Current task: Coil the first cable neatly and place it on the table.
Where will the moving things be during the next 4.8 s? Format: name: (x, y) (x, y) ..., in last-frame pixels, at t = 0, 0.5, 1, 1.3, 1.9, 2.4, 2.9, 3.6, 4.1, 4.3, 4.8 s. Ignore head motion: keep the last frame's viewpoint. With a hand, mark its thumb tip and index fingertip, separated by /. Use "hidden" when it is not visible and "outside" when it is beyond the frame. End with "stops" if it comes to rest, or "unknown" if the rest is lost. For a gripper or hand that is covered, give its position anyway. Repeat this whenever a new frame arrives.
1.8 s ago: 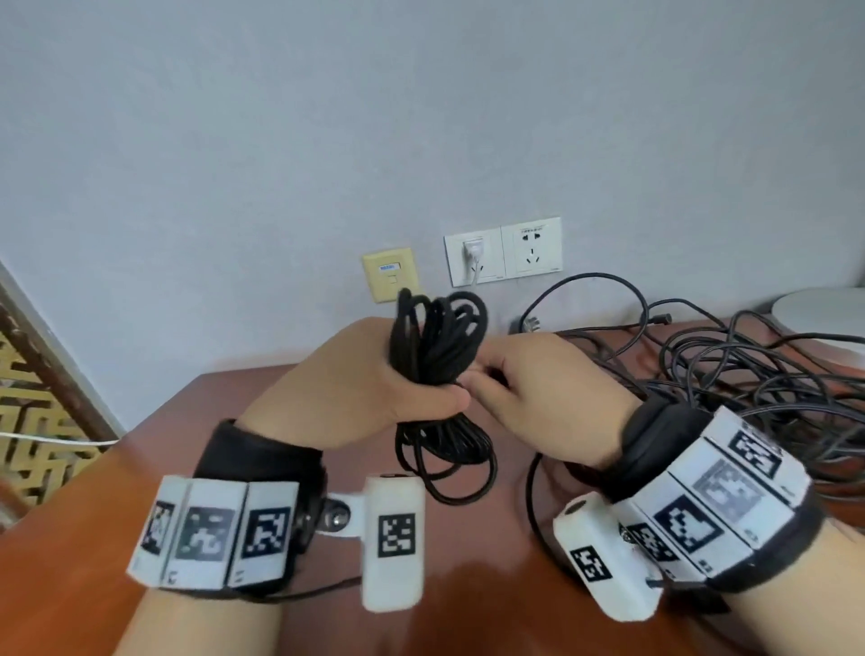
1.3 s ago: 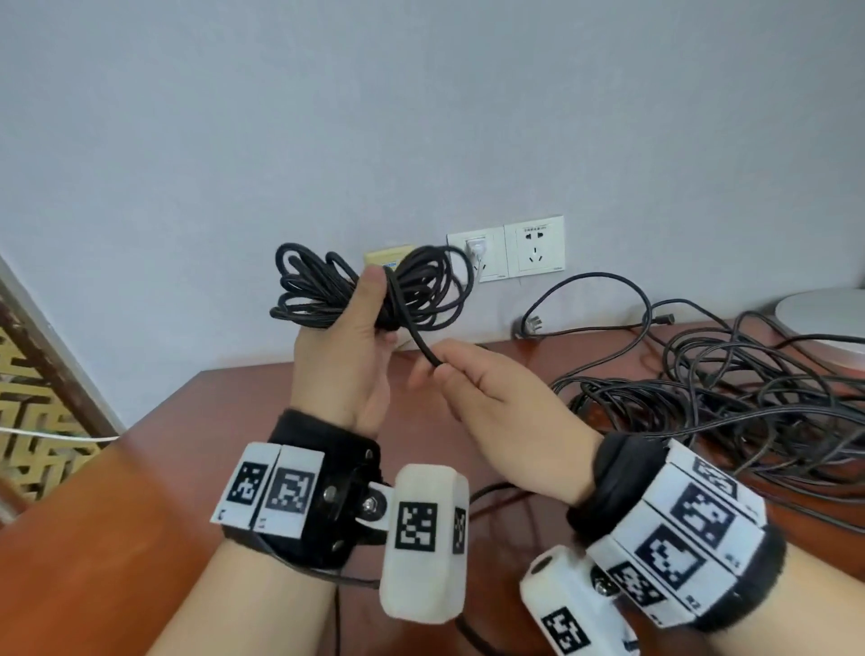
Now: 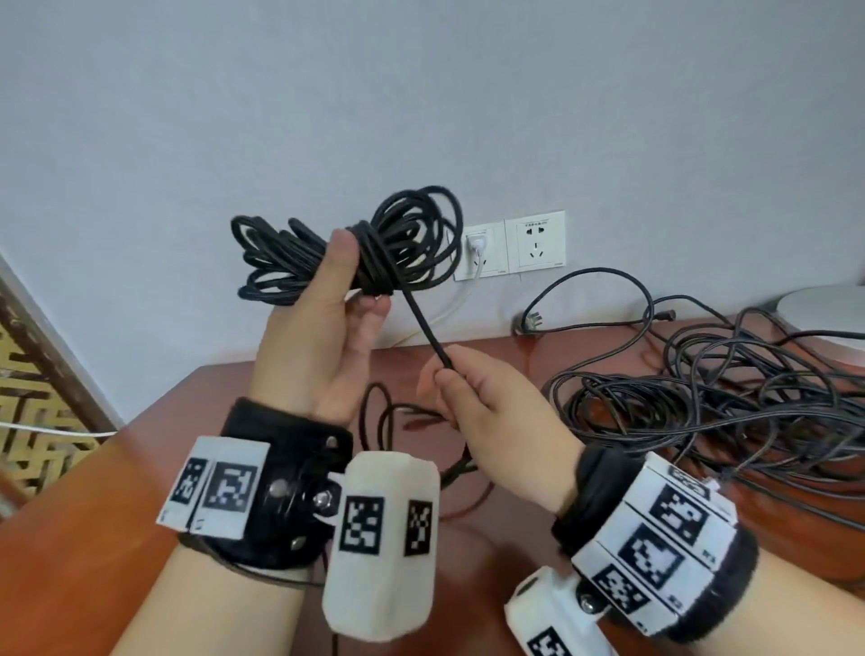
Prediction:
black cable: (358, 254) (413, 398) (436, 305) (390, 292) (367, 270) (423, 368) (327, 264) (427, 398) (371, 276) (416, 284) (442, 334)
left hand: (350, 232)/(361, 247) (443, 419)/(425, 382) (464, 334)/(441, 323) (423, 287)/(399, 288) (301, 222)/(372, 230) (454, 403)/(451, 375) (357, 258)/(335, 255) (427, 405)/(446, 368) (406, 273)/(397, 274) (418, 269)/(416, 272) (435, 308)/(452, 292)
right hand: (440, 368)/(421, 395) (437, 399)/(460, 430) (471, 361)/(456, 339) (462, 353)/(438, 288) (433, 377)/(450, 414) (478, 316)/(492, 354) (466, 334)/(461, 382) (471, 340)/(468, 374) (464, 321)/(442, 353) (442, 344)/(421, 383) (447, 361)/(435, 386)

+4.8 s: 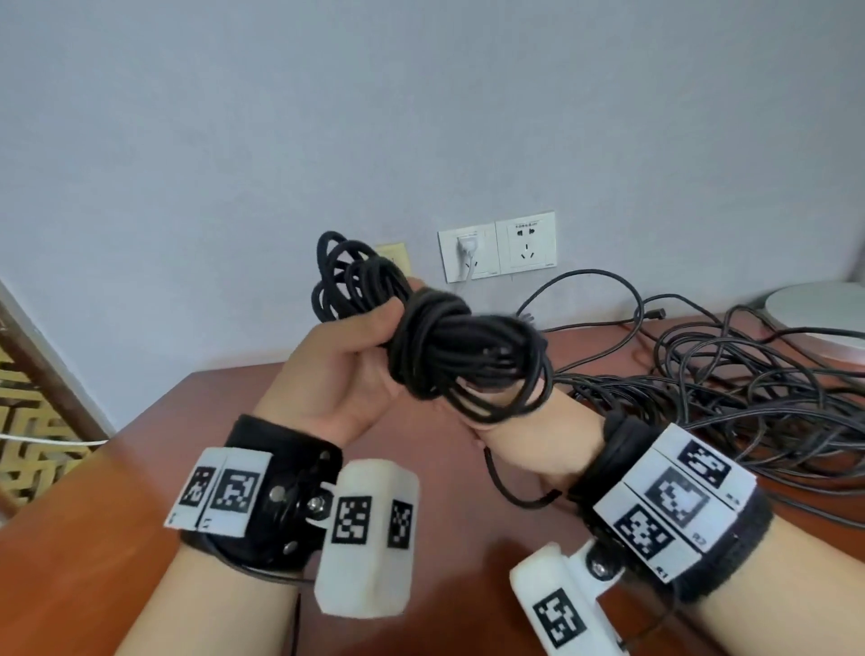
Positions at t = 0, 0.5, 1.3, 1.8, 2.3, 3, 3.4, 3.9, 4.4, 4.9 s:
black cable: (430, 338) (419, 384) (447, 393) (441, 380) (391, 293) (401, 261) (420, 401) (387, 333) (397, 284) (415, 322)
left hand: (420, 312)/(439, 296) (417, 381)/(429, 349) (463, 442)/(458, 411) (451, 425)/(441, 373) (425, 319)/(416, 295) (362, 252)/(393, 244) (420, 396)/(430, 365) (407, 325)/(389, 326) (383, 288)/(385, 275) (406, 283)/(423, 283)
right hand: (436, 365)/(424, 389) (448, 409)/(433, 409) (467, 381)/(463, 374) (467, 328)/(463, 317) (435, 356)/(425, 350) (439, 351)/(430, 383) (442, 366)/(468, 389) (457, 366)/(435, 341) (427, 375)/(416, 423) (442, 368)/(452, 378)

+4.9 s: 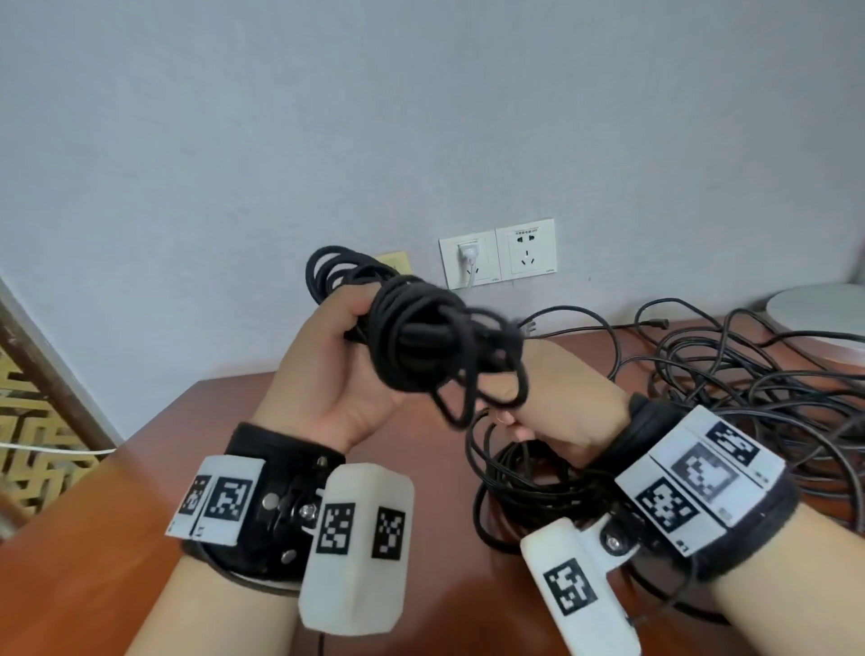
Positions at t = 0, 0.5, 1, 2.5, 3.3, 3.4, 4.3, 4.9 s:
black cable: (416, 331) (406, 347) (387, 343) (395, 296) (422, 280) (422, 281) (419, 286) (410, 290)
left hand: (407, 294)/(423, 293) (416, 308)/(449, 306) (375, 287)/(413, 299) (383, 264)/(414, 275) (405, 262)/(433, 254) (409, 262)/(432, 251) (387, 264)/(426, 252) (409, 269)/(445, 274)
right hand: (444, 375)/(453, 385) (462, 315)/(454, 303) (458, 307)/(427, 306) (457, 301)/(462, 302) (477, 310)/(441, 285) (473, 311)/(440, 287) (474, 329)/(443, 336) (469, 328)/(448, 338)

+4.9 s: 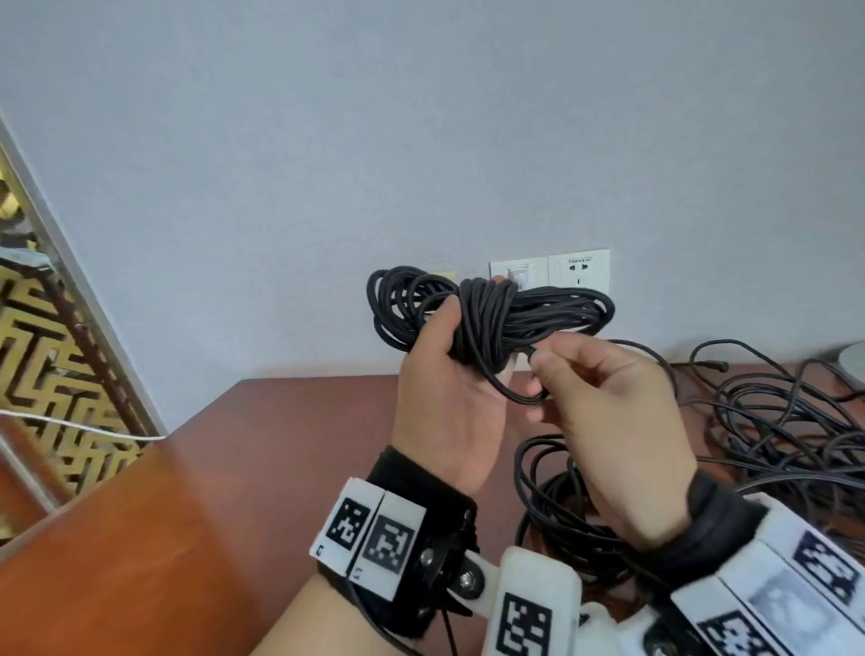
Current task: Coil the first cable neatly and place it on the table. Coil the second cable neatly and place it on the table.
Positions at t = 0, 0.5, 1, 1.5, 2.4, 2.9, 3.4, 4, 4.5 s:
black cable: (487, 315) (523, 322) (491, 321) (529, 353) (345, 488) (265, 449) (365, 458) stops
black cable: (568, 511) (568, 511) (568, 511) (568, 511) (568, 511) (618, 541) (662, 567) (703, 544) (521, 437)
long black power cord with plug: (784, 425) (784, 425) (784, 425) (784, 425) (784, 425) (784, 425) (784, 425) (784, 425) outside
left hand: (483, 294)/(518, 301) (517, 310)/(528, 315) (495, 313)/(498, 298) (530, 342)/(536, 329) (376, 416)/(375, 432) (331, 449)/(318, 411) (590, 521)/(583, 496) (640, 618)/(627, 557) (480, 430)/(478, 420)
right hand: (534, 356)/(514, 365) (550, 354)/(543, 382) (524, 365)/(519, 355) (535, 369)/(537, 373) (374, 496)/(403, 434) (369, 442)/(372, 411) (628, 493)/(610, 485) (717, 422)/(695, 409) (783, 405)/(752, 392)

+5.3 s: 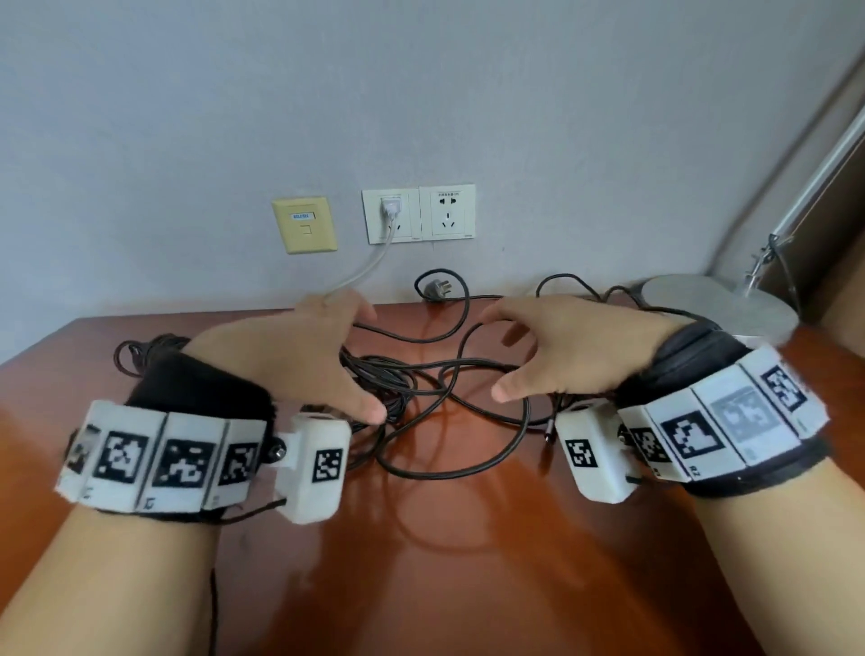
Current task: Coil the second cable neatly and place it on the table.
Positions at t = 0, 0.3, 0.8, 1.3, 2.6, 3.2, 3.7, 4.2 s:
black cable: (392, 392) (402, 396) (407, 392) (411, 281) (439, 418) (393, 374) (384, 376) (378, 369)
left hand: (384, 419)/(373, 324) (404, 491)/(388, 392) (378, 407)/(383, 383) (408, 302)/(400, 280) (480, 397)/(484, 343) (435, 324)/(429, 258) (431, 289)/(432, 316) (392, 276)/(385, 315)
right hand: (490, 394)/(475, 317) (499, 444)/(501, 381) (488, 435)/(496, 430) (411, 282)/(410, 298) (496, 348)/(473, 353) (497, 253)/(464, 263) (480, 261)/(456, 292) (595, 194)/(564, 202)

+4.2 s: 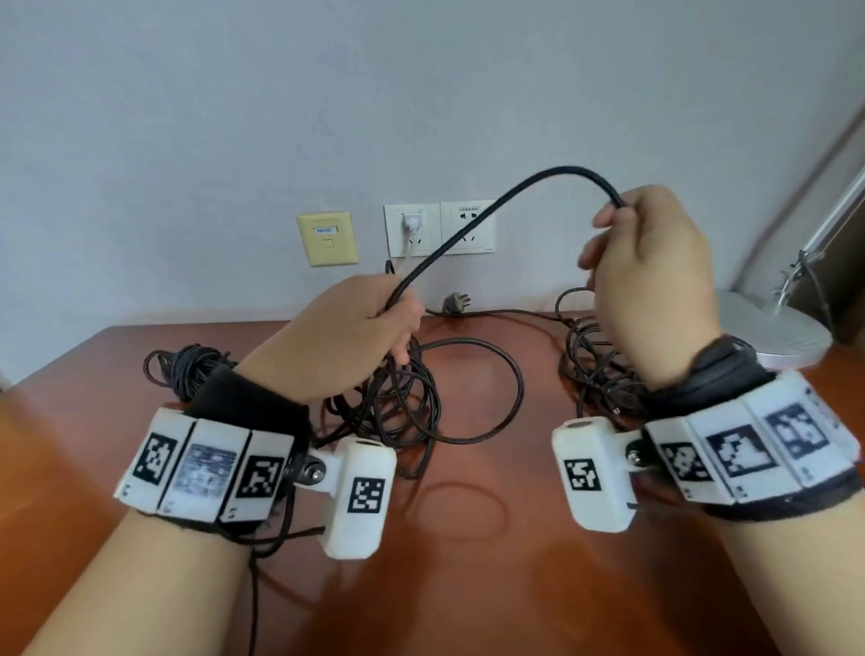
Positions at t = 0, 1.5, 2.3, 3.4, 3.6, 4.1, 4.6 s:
black cable: (406, 385) (435, 352) (397, 374) (393, 387) (405, 403) (385, 370) (383, 374)
left hand: (420, 293)/(413, 333) (431, 313)/(428, 348) (390, 316)/(373, 344) (395, 274)/(385, 310) (422, 290)/(417, 315) (366, 268)/(354, 303) (353, 315)/(347, 342)
right hand: (625, 214)/(592, 222) (539, 270)/(531, 272) (592, 225)/(565, 247) (475, 325)/(452, 276) (421, 313)/(415, 319) (464, 322)/(487, 278) (508, 249)/(490, 259)

